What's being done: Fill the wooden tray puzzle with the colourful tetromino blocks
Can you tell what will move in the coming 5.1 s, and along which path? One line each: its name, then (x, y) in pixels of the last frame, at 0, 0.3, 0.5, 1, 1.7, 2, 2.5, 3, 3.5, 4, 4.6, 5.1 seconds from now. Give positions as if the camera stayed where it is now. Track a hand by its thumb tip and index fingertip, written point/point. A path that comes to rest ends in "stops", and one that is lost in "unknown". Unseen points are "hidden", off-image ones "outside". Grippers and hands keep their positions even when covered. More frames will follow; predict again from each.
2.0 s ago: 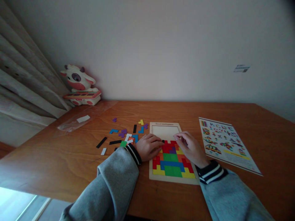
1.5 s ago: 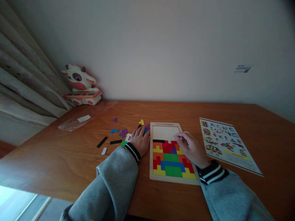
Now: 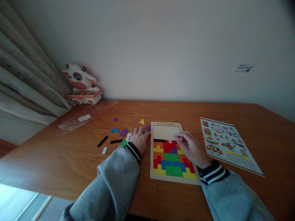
black bar block: (145, 131) (146, 131) (145, 131) (143, 130) (140, 130) (139, 129) (138, 129) (145, 132) (153, 136) (163, 141) (165, 136) (163, 136)
left hand: (144, 138)/(150, 133) (144, 139)/(151, 134) (143, 138)/(151, 134) (149, 136)/(150, 133) (143, 135)/(148, 134) (143, 132)/(143, 133) (138, 132)/(144, 128) (139, 132)/(145, 130) (147, 132)/(151, 129) (160, 143)/(164, 142) (157, 136)/(162, 136) (160, 141)/(161, 136)
right hand: (177, 138)/(175, 138) (177, 139)/(175, 139) (177, 138)/(175, 139) (177, 139)/(175, 139) (177, 139)/(175, 140) (177, 139)/(175, 140) (177, 139)/(175, 140) (177, 139)/(175, 140) (176, 139)/(175, 139) (169, 147)/(167, 143) (168, 137)/(165, 137) (168, 138)/(163, 138)

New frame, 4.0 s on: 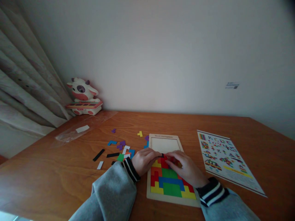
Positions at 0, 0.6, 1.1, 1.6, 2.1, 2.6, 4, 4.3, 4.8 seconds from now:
black bar block: (161, 155) (163, 149) (160, 150) (158, 148) (157, 152) stops
blue L-shaped block: (112, 142) (112, 142) (112, 142) (112, 142) (112, 142) (112, 142) hidden hidden (123, 147)
left hand: (158, 158)/(162, 156) (155, 150)/(159, 149) (158, 155)/(159, 149) (157, 156)/(159, 150) (155, 158)/(158, 155) (154, 158)/(155, 158) (129, 145)/(125, 140) (130, 146)/(130, 143) (129, 146)/(131, 144)
right hand: (167, 161)/(165, 157) (165, 151)/(163, 151) (166, 151)/(161, 152) (163, 155)/(158, 151) (163, 157)/(158, 151) (162, 161)/(156, 155) (170, 153)/(168, 144) (169, 153)/(167, 147) (172, 149)/(171, 144)

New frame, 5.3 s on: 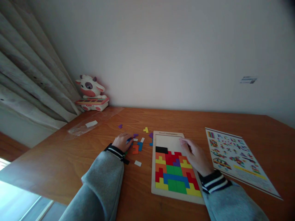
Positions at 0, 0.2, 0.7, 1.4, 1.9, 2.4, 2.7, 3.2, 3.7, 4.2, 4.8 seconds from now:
blue L-shaped block: (141, 145) (141, 145) (143, 148) (144, 147) (143, 147) (173, 147) (171, 147) (180, 135) (181, 139) (181, 140) (184, 141)
left hand: (133, 139)/(134, 138) (139, 148)/(139, 140) (144, 156)/(144, 143) (146, 153)/(147, 144) (146, 151)/(146, 146) (169, 147)/(173, 143) (170, 149)/(170, 143) (156, 146)/(159, 143) stops
right hand: (182, 143)/(179, 141) (182, 143)/(179, 140) (180, 144)/(178, 141) (180, 144)/(178, 141) (179, 144)/(177, 142) (175, 149)/(173, 146) (173, 150)/(173, 151) (183, 140)/(181, 140) (183, 141)/(184, 142) (182, 141)/(183, 141) (184, 140)/(182, 137)

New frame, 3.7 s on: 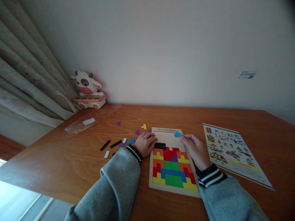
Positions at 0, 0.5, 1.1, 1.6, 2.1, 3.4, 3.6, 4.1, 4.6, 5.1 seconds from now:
blue L-shaped block: (178, 134) (178, 135) (181, 136) (181, 135) (183, 135) (180, 133) (182, 132) (184, 145) (182, 148) (181, 149)
left hand: (154, 142)/(158, 140) (155, 142)/(157, 140) (155, 142)/(158, 140) (155, 143)/(158, 140) (154, 143)/(158, 140) (154, 141)/(159, 141) (159, 147)/(165, 145) (161, 149)/(164, 149) stops
right hand: (181, 137)/(181, 138) (180, 137)/(181, 137) (181, 136)/(180, 133) (179, 137)/(180, 133) (180, 137)/(180, 135) (183, 135)/(181, 132) (186, 133)/(183, 130) (183, 138)/(180, 137) (180, 141)/(178, 141) (181, 143)/(178, 141)

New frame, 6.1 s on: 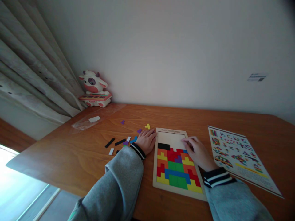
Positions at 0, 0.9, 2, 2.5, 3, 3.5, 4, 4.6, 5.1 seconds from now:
blue L-shaped block: hidden (150, 136) hidden hidden hidden (177, 142) (179, 141) (181, 137) (183, 135)
yellow T-shaped block: (148, 126) (148, 126) (148, 130) (147, 130) (147, 130) (147, 130) (147, 130) (146, 132) (148, 134)
left hand: (156, 139)/(157, 134) (148, 137)/(151, 132) (151, 137)/(153, 136) (161, 144)/(164, 140) (172, 155)/(175, 148) (168, 153)/(171, 148) (169, 152)/(170, 150) (149, 136)/(149, 134) (148, 136)/(151, 131)
right hand: (184, 143)/(182, 142) (184, 143)/(182, 142) (185, 142)/(183, 140) (183, 142)/(181, 140) (172, 153)/(170, 153) (183, 142)/(179, 140) (185, 142)/(181, 140) (187, 139)/(184, 137) (189, 138)/(186, 136)

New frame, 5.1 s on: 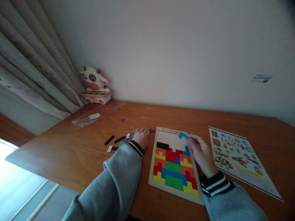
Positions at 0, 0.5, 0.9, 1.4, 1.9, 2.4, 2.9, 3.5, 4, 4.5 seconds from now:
blue L-shaped block: (183, 135) (185, 135) (169, 145) (170, 154) (173, 154) hidden hidden hidden hidden hidden
yellow T-shaped block: (148, 133) (158, 141) (170, 152) (170, 148) (182, 141) (182, 140) (177, 138) (172, 146) stops
left hand: (148, 135)/(151, 129) (155, 135)/(158, 130) (170, 154)/(173, 152) (171, 154)/(172, 148) (172, 163)/(173, 158) (171, 161)/(174, 158) (171, 161)/(174, 154) (170, 160)/(173, 156) stops
right hand: (189, 138)/(187, 136) (191, 138)/(188, 136) (177, 149)/(170, 146) (175, 149)/(173, 149) (183, 139)/(181, 134) (181, 142)/(183, 137) (180, 142)/(179, 139) (176, 147)/(173, 145) stops

